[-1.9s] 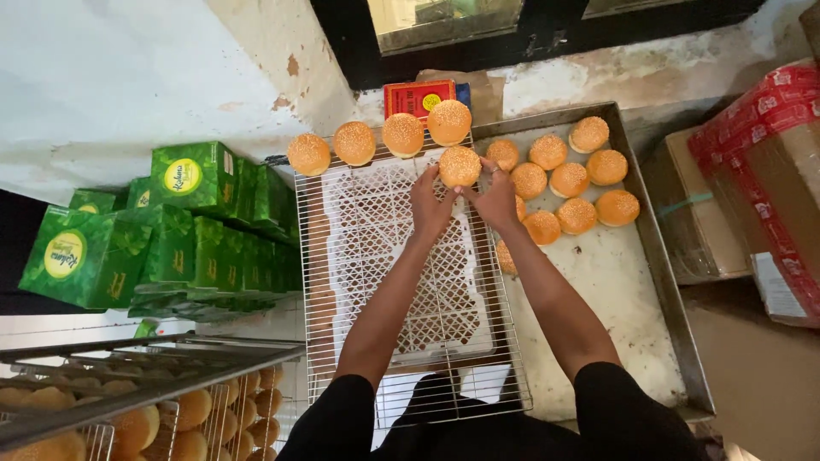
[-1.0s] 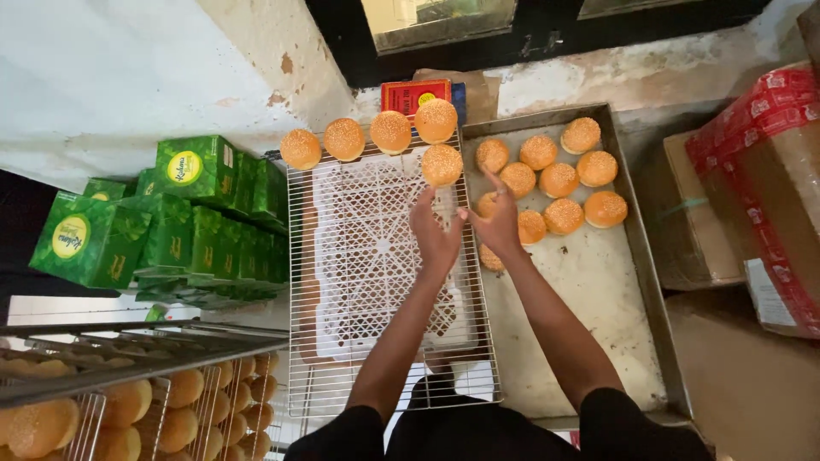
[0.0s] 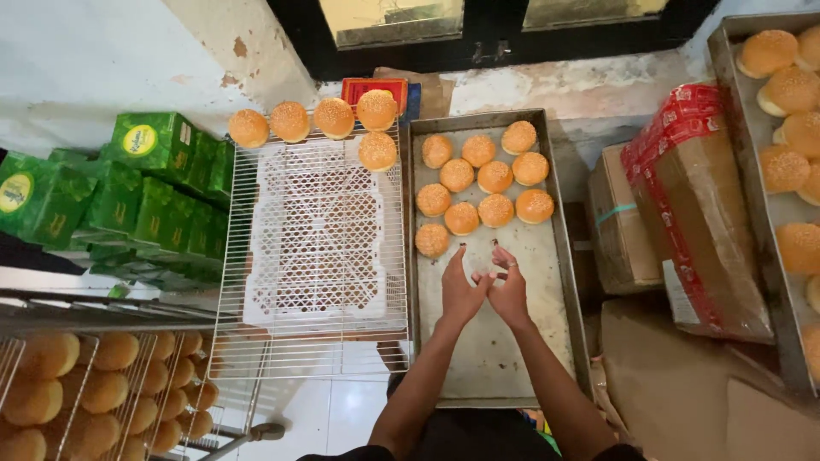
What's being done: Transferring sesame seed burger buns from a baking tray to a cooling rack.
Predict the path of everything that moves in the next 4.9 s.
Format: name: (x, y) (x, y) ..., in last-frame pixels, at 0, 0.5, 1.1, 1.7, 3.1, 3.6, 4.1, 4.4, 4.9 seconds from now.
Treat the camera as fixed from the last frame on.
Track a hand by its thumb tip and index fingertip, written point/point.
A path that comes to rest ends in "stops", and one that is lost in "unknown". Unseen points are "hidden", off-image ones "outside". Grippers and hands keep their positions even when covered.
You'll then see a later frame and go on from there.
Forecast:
sesame seed burger bun: (432, 239) (432, 239) (430, 240) (457, 248) (387, 234) (350, 188) (344, 158) stops
left hand: (493, 274)/(462, 247) (471, 266)/(430, 253) (448, 249)/(414, 245) (472, 263)/(438, 249) (385, 258)/(352, 233) (350, 208)/(320, 185) (344, 176)/(316, 153) stops
right hand: (473, 274)/(498, 247) (457, 272)/(476, 242) (434, 257)/(446, 229) (457, 270)/(476, 242) (384, 256)/(403, 228) (346, 207)/(361, 183) (337, 177)/(354, 152) (335, 174)/(353, 150) (342, 179)/(357, 150)

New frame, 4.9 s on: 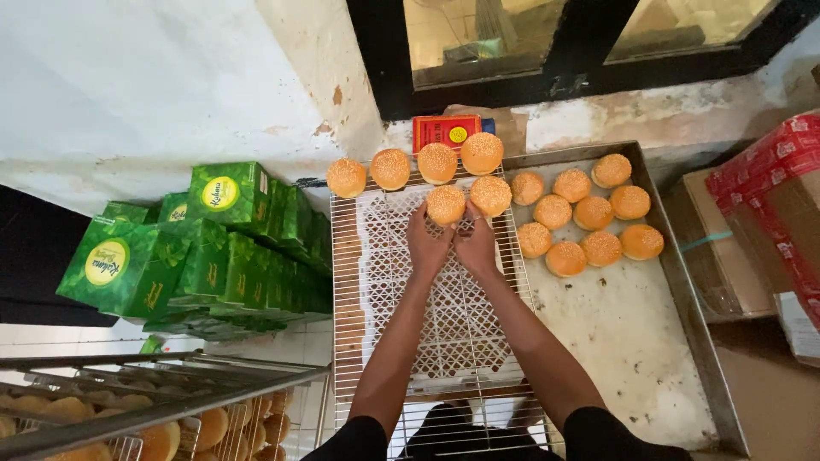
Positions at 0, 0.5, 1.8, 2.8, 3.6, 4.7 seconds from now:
sesame seed burger bun: (565, 257) (565, 257) (565, 257) (565, 257) (574, 257) (615, 266)
left hand: (454, 227)/(425, 201) (452, 222)/(423, 202) (511, 251)/(471, 217) (621, 293)/(585, 262) (581, 271)/(543, 254) (619, 282)/(586, 257)
right hand: (453, 227)/(467, 197) (447, 221)/(466, 198) (504, 250)/(544, 214) (613, 291)/(639, 261) (588, 280)/(595, 253) (618, 288)/(637, 259)

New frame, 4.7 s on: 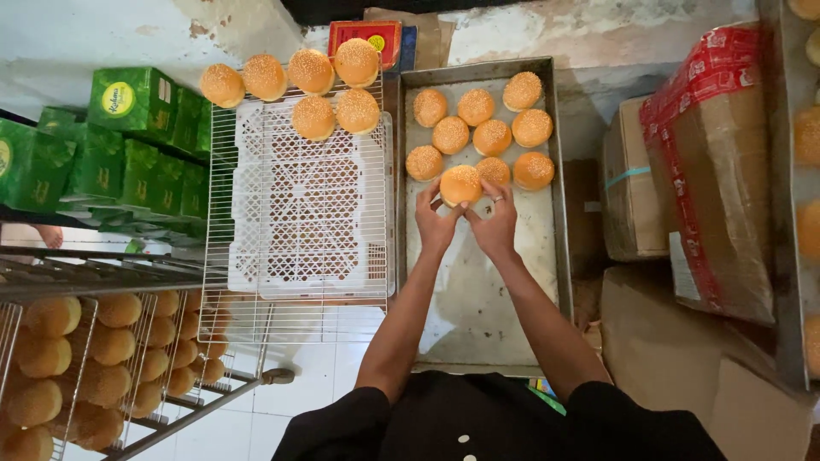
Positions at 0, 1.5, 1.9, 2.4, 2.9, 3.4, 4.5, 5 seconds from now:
sesame seed burger bun: (460, 186) (262, 152) (255, 126) (255, 114) (246, 114) stops
sesame seed burger bun: (493, 173) (493, 173) (493, 173) (493, 173) (493, 173) (493, 173) (493, 173) (473, 170)
left hand: (467, 202)/(441, 177) (262, 174)/(240, 153) (250, 145)/(234, 127) (249, 134)/(233, 113) (241, 138)/(217, 117) (274, 174)/(258, 131) (471, 193)/(455, 166) (471, 185)/(450, 162)
right hand: (462, 208)/(483, 179) (261, 174)/(273, 139) (250, 147)/(268, 120) (251, 141)/(274, 108) (254, 146)/(278, 114) (279, 175)/(312, 131) (469, 194)/(501, 169) (462, 187)/(493, 163)

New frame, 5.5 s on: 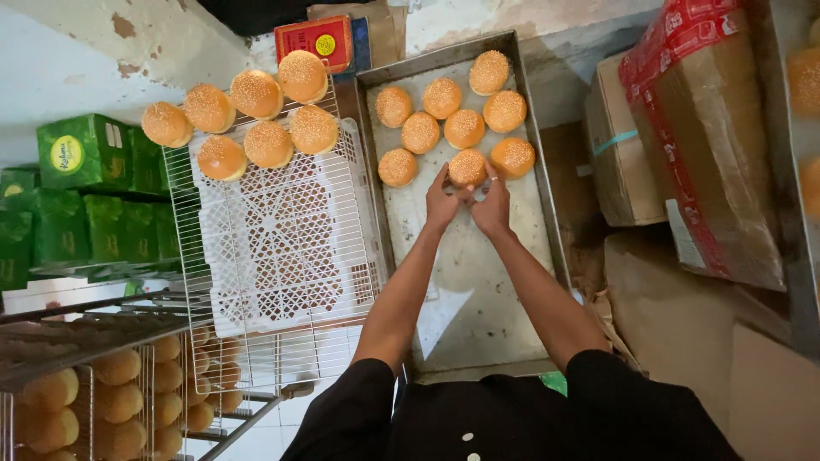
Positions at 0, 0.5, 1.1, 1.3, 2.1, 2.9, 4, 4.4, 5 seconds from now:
sesame seed burger bun: (468, 168) (451, 167) (357, 209) (300, 218) (147, 200) (144, 168) (152, 173) stops
left hand: (473, 189)/(446, 163) (456, 193)/(425, 160) (368, 233)/(331, 205) (314, 240)/(276, 216) (164, 215)/(132, 203) (168, 193)/(131, 173) (248, 234)/(215, 197) (376, 247)/(346, 203) (485, 226)/(459, 191)
right hand: (463, 195)/(487, 161) (451, 195)/(478, 159) (363, 235)/(383, 196) (311, 243)/(323, 203) (157, 218)/(162, 184) (167, 200)/(164, 160) (234, 237)/(256, 184) (361, 243)/(392, 200) (469, 221)/(512, 192)

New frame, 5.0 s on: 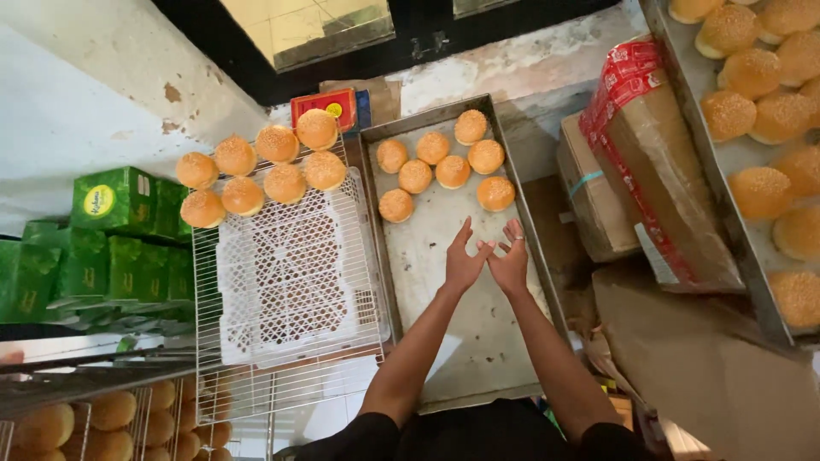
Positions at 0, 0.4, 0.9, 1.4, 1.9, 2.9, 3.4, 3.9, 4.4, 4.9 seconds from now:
sesame seed burger bun: (495, 193) (490, 193) (489, 194) (484, 207) (429, 227) (334, 215) stops
left hand: (492, 244)/(467, 218) (492, 214)/(466, 194) (493, 219)/(471, 192) (485, 225)/(461, 205) (433, 247)/(404, 229) (334, 232)/(309, 218) (336, 232)/(311, 219) (334, 232)/(308, 219) (335, 234)/(310, 220) (328, 233)/(299, 224)
right hand: (478, 242)/(513, 217) (477, 216)/(511, 193) (482, 220)/(510, 190) (482, 231)/(507, 205) (426, 250)/(450, 222) (331, 233)/(351, 208) (330, 234)/(350, 209) (326, 235)/(347, 209) (329, 240)/(348, 211) (350, 240)/(367, 208)

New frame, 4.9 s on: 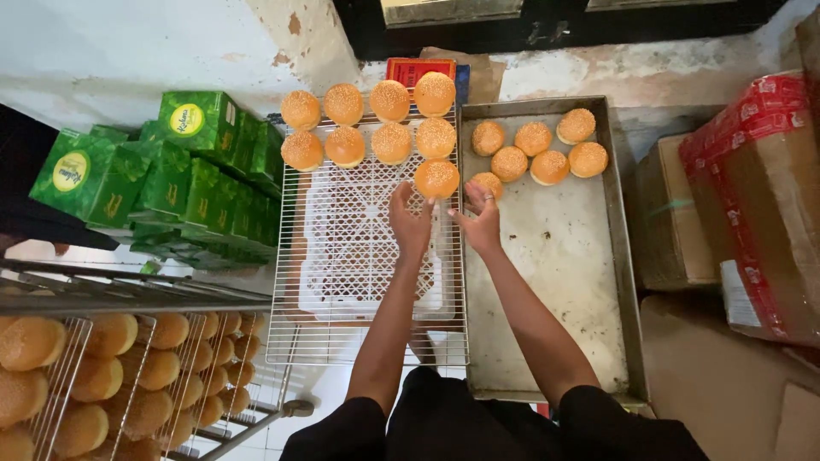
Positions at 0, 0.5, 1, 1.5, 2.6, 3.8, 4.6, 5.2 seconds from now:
sesame seed burger bun: (484, 187) (484, 187) (484, 187) (484, 187) (507, 198) (464, 234) (390, 205) (392, 192)
left hand: (433, 199)/(406, 182) (519, 246)/(486, 213) (550, 248)/(512, 219) (504, 207)/(466, 199) (522, 219)/(489, 199) (464, 259)/(436, 231) (388, 226)/(368, 205) (392, 214)/(371, 191)
right hand: (449, 211)/(471, 183) (505, 241)/(551, 201) (535, 246)/(574, 209) (494, 212)/(515, 187) (508, 221)/(524, 190) (464, 260)/(487, 224) (392, 228)/(410, 204) (389, 223)/(414, 192)

